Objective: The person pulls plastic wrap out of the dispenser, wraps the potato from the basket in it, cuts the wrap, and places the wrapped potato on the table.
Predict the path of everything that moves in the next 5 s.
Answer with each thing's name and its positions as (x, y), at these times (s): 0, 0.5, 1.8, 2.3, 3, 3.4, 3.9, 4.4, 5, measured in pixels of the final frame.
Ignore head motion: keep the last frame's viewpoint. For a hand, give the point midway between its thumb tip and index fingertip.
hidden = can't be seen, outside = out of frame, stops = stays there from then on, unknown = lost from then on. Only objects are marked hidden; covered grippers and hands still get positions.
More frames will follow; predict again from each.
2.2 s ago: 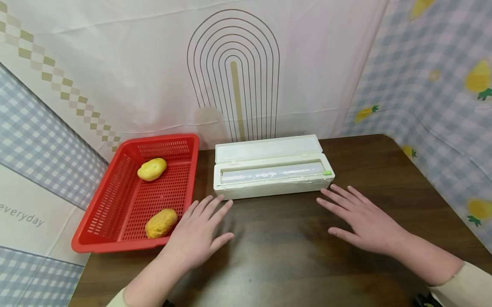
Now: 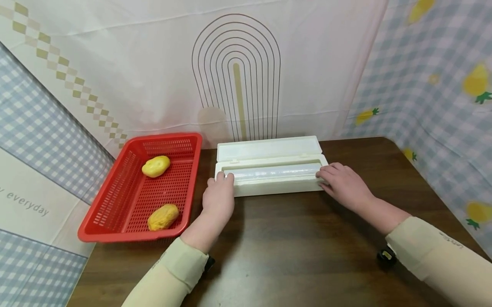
clear plastic wrap: (274, 176) (278, 175) (278, 167) (278, 164) (277, 158) (277, 156) (278, 153) (277, 149) (277, 147)
left hand: (230, 184) (235, 186) (232, 167) (233, 160) (231, 153) (230, 151) (229, 147) (228, 141) (228, 134)
right hand: (320, 181) (326, 181) (325, 156) (323, 150) (324, 141) (325, 138) (327, 134) (330, 128) (333, 121)

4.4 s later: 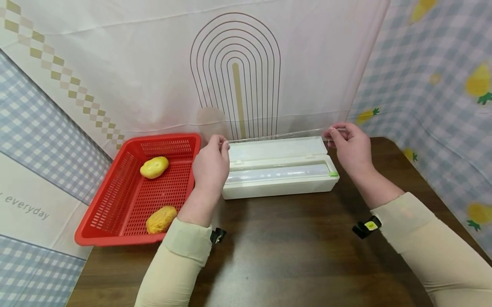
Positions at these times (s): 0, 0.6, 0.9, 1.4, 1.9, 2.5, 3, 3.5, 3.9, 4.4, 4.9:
clear plastic wrap: (278, 151) (277, 149) (277, 147) (279, 144) (279, 141) (279, 138) (281, 137) (283, 136) (285, 139) (290, 161) (294, 189)
left hand: (227, 143) (227, 135) (226, 131) (225, 125) (223, 123) (222, 118) (219, 115) (217, 115) (215, 121) (214, 156) (219, 202)
right hand: (330, 129) (334, 122) (336, 118) (339, 112) (344, 108) (350, 103) (359, 99) (371, 98) (383, 100) (403, 134) (408, 193)

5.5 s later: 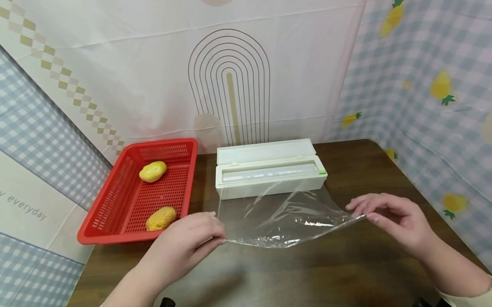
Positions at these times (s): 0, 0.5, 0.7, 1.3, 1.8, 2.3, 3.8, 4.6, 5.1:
clear plastic wrap: (281, 215) (282, 228) (282, 229) (281, 231) (279, 232) (280, 232) (280, 235) stops
left hand: (228, 241) (240, 265) (242, 269) (244, 276) (244, 278) (244, 280) (244, 287) (238, 295) (238, 302)
right hand: (367, 215) (354, 239) (349, 244) (339, 254) (337, 258) (337, 260) (334, 269) (336, 281) (337, 284)

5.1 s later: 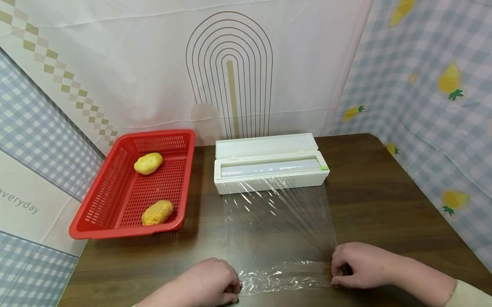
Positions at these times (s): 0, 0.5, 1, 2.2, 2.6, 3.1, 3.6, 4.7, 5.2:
golden brown potato: (158, 213) (158, 213) (158, 213) (158, 213) (158, 213) (158, 213) (159, 211) (156, 192) (167, 164)
left hand: (237, 299) (240, 296) (238, 273) (208, 231) (183, 214) (165, 204) (166, 210) (166, 193) (175, 164)
right hand: (337, 281) (336, 279) (328, 265) (306, 229) (300, 227) (296, 222) (305, 209) (328, 172) (328, 172)

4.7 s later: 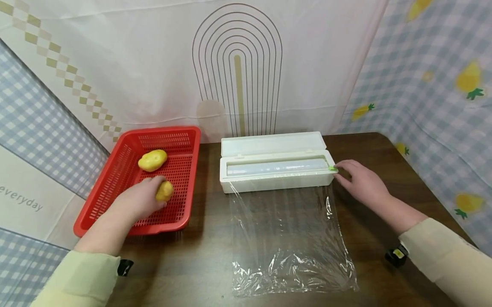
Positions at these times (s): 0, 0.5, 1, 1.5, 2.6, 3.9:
golden brown potato: (161, 192) (173, 163) (265, 193) (307, 210) (313, 213) (308, 212)
left hand: (171, 192) (181, 163) (267, 192) (309, 209) (314, 212) (274, 182)

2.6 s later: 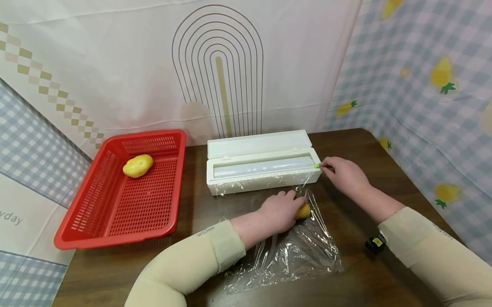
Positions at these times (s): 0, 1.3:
left hand: (301, 209) (260, 182)

